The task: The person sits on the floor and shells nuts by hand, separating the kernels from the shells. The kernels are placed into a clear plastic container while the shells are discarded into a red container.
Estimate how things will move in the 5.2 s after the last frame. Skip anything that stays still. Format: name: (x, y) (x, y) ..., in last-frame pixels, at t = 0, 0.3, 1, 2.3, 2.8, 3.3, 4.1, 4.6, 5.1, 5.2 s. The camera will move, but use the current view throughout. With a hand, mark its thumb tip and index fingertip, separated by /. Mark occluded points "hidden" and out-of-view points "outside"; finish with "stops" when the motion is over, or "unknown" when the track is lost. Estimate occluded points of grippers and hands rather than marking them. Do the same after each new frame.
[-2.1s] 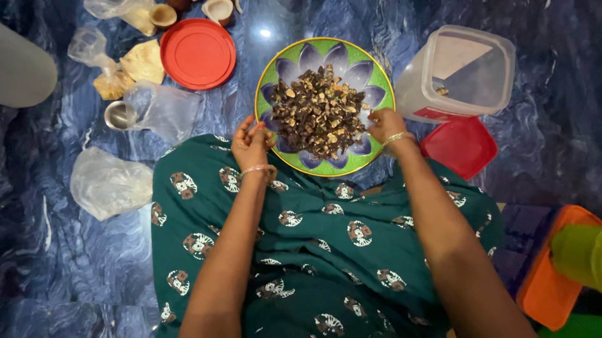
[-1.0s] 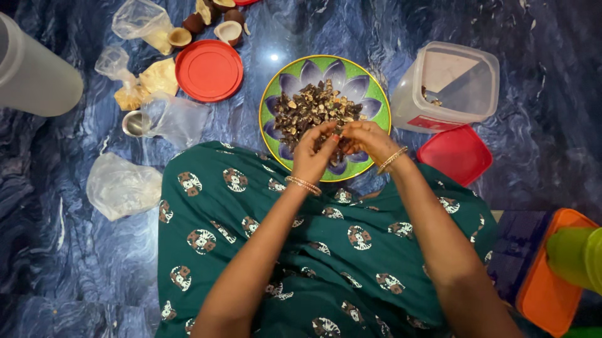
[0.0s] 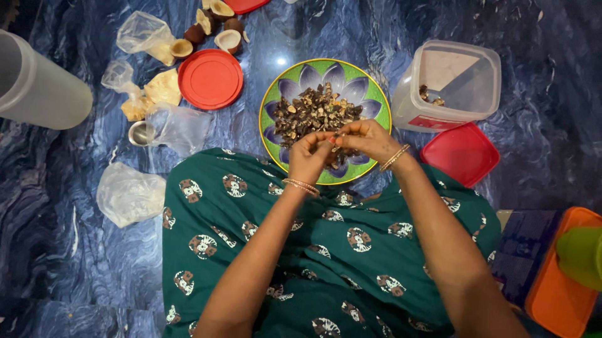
handful of dark nut pieces: (342, 146) (345, 145) (343, 135) (340, 142) (339, 135) (345, 138) (352, 127) (347, 130) (348, 136) (348, 136)
left hand: (330, 140)/(334, 136) (330, 137)/(333, 136) (335, 139)/(325, 125) (327, 142)/(331, 145) (333, 143)/(332, 138) (332, 143)/(334, 136) (335, 135)/(334, 127) stops
right hand: (340, 141)/(336, 140) (346, 138)/(337, 135) (342, 144)/(334, 116) (345, 143)/(337, 135) (345, 139)/(340, 126) (353, 132)/(346, 118) (365, 123)/(351, 113) (347, 132)/(337, 113) (350, 129)/(335, 118) (349, 129)/(332, 119)

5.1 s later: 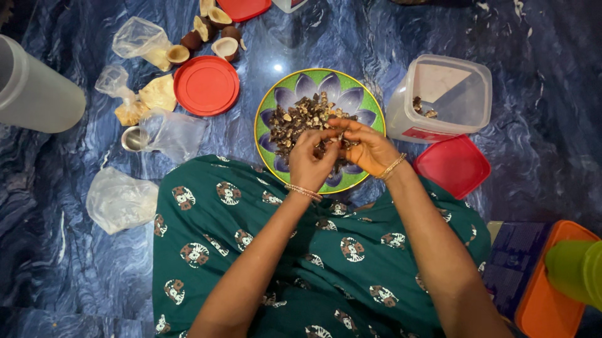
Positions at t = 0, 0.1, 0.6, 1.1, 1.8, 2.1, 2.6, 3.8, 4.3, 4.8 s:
handful of dark nut pieces: (345, 141) (345, 141) (343, 142) (345, 141) (337, 140) (338, 139) (333, 145) (342, 144) (442, 87) hidden
left hand: (336, 143)/(334, 134) (338, 143)/(334, 134) (332, 140)/(329, 129) (337, 143)/(334, 135) (325, 146)/(325, 139) (326, 147)/(323, 142) (321, 148)/(320, 142) (307, 144)/(316, 141) (302, 149)/(312, 148) (298, 152)/(305, 149)
right hand: (348, 134)/(332, 123) (347, 134)/(330, 125) (352, 144)/(329, 127) (351, 121)/(333, 132) (340, 137)/(330, 131) (340, 141)/(335, 131) (338, 142)/(330, 137) (345, 137)/(336, 131) (465, 92)/(453, 83) (361, 134)/(357, 127)

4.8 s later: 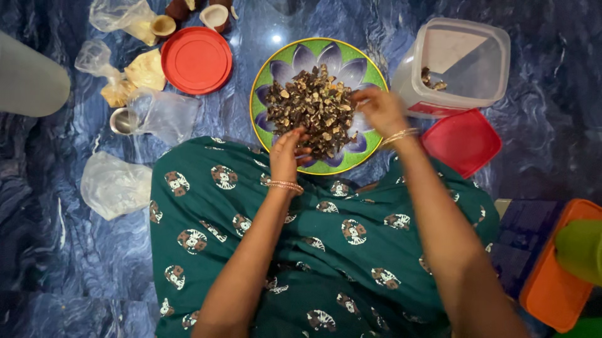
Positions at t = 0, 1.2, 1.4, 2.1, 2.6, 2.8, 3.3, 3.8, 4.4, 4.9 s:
handful of dark nut pieces: hidden (344, 121) (341, 125) (353, 111) (346, 111) (345, 109) (349, 109) (345, 112) (343, 116) (342, 118)
left hand: (294, 134)/(302, 130) (314, 119)/(314, 109) (313, 121)/(311, 110) (301, 113)/(298, 106) (311, 111)/(300, 92) (315, 108)/(305, 95) (341, 117)/(338, 108) (330, 123)/(331, 111) (329, 119)/(329, 118) (326, 121)/(327, 118)
right hand: (362, 110)/(357, 102) (352, 106)/(343, 108) (343, 113)/(334, 110) (365, 105)/(351, 92) (355, 119)/(346, 94) (353, 120)/(347, 95) (350, 120)/(344, 98) (352, 118)/(352, 100) (353, 111)/(351, 96) (355, 100)/(342, 103)

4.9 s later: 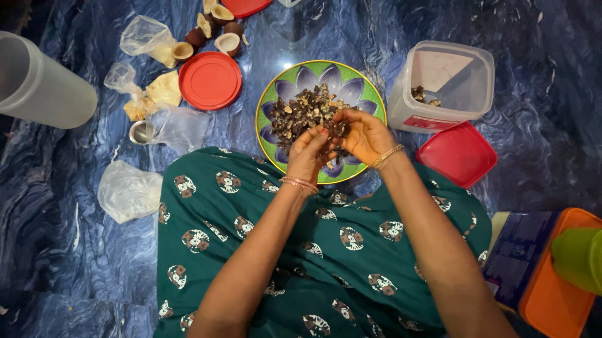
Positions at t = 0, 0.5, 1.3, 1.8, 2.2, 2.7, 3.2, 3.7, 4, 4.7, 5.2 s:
handful of dark nut pieces: (339, 130) (341, 138) (342, 140) (342, 142) (343, 141) (340, 142) (338, 143) (341, 141) (340, 142) (351, 131) (372, 122)
left hand: (324, 132)/(325, 130) (316, 132)/(321, 128) (324, 136)/(323, 135) (323, 137)/(321, 134) (320, 137)/(321, 133) (322, 139)/(318, 140) (327, 137)/(320, 128) (314, 134)/(314, 126) (323, 138)/(321, 134) (314, 136)/(317, 133) (319, 144)/(317, 144)
right hand: (350, 114)/(339, 116) (339, 126)/(336, 123) (338, 130)/(335, 127) (338, 133)/(334, 130) (339, 132)/(335, 127) (339, 129)/(337, 125) (336, 134)/(333, 128) (338, 130)/(336, 127) (338, 130)/(336, 127) (361, 116)/(353, 118) (379, 105)/(379, 99)

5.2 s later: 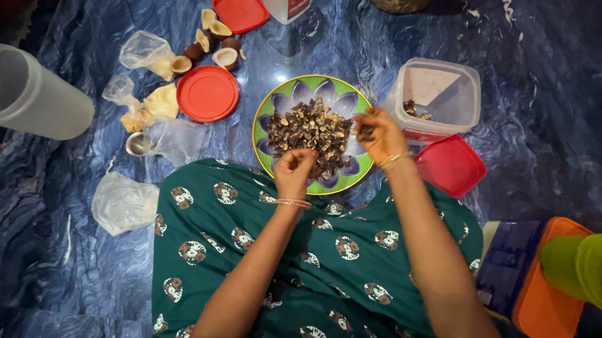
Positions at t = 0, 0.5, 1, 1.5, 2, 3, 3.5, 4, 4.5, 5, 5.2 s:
handful of dark nut pieces: (364, 132) (435, 109) hidden hidden hidden hidden hidden hidden hidden hidden hidden
handful of dark nut pieces: hidden hidden hidden hidden (334, 162) (314, 164) (316, 163) (314, 159) stops
left hand: (312, 153)/(311, 153) (313, 158)/(308, 152) (295, 155)/(295, 154) (266, 159)/(255, 147) (284, 172)/(286, 166) (305, 158)/(312, 152) (304, 154)/(309, 149) (301, 153)/(306, 149) (289, 142)/(302, 145) (306, 152)/(308, 144) (301, 157)/(305, 147)
right hand: (370, 116)/(370, 110) (481, 96)/(457, 90) (445, 103)/(450, 88) (341, 170)/(328, 159) (324, 167)/(330, 161) (320, 158)/(319, 153) (321, 153)/(321, 150) (322, 152)/(316, 147) stops

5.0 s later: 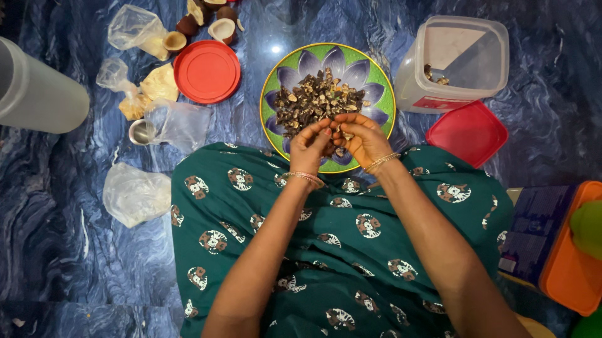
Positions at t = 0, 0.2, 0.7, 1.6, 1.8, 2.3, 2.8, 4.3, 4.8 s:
handful of dark nut pieces: (340, 135) (340, 136) (332, 131) (336, 134) (346, 132) (458, 72) hidden hidden hidden
left hand: (327, 131)/(328, 122) (322, 137)/(324, 125) (320, 135)/(321, 124) (322, 133)/(326, 132) (322, 133)/(326, 135) (327, 143)/(325, 138) (319, 146)/(316, 138) (321, 138)/(314, 119) (326, 130)/(322, 123)
right hand: (345, 125)/(339, 119) (347, 127)/(340, 120) (342, 132)/(341, 118) (341, 130)/(338, 121) (348, 122)/(343, 116) (505, 60)/(478, 53) (436, 68)/(431, 60) (335, 125)/(330, 119) (338, 119)/(332, 124)

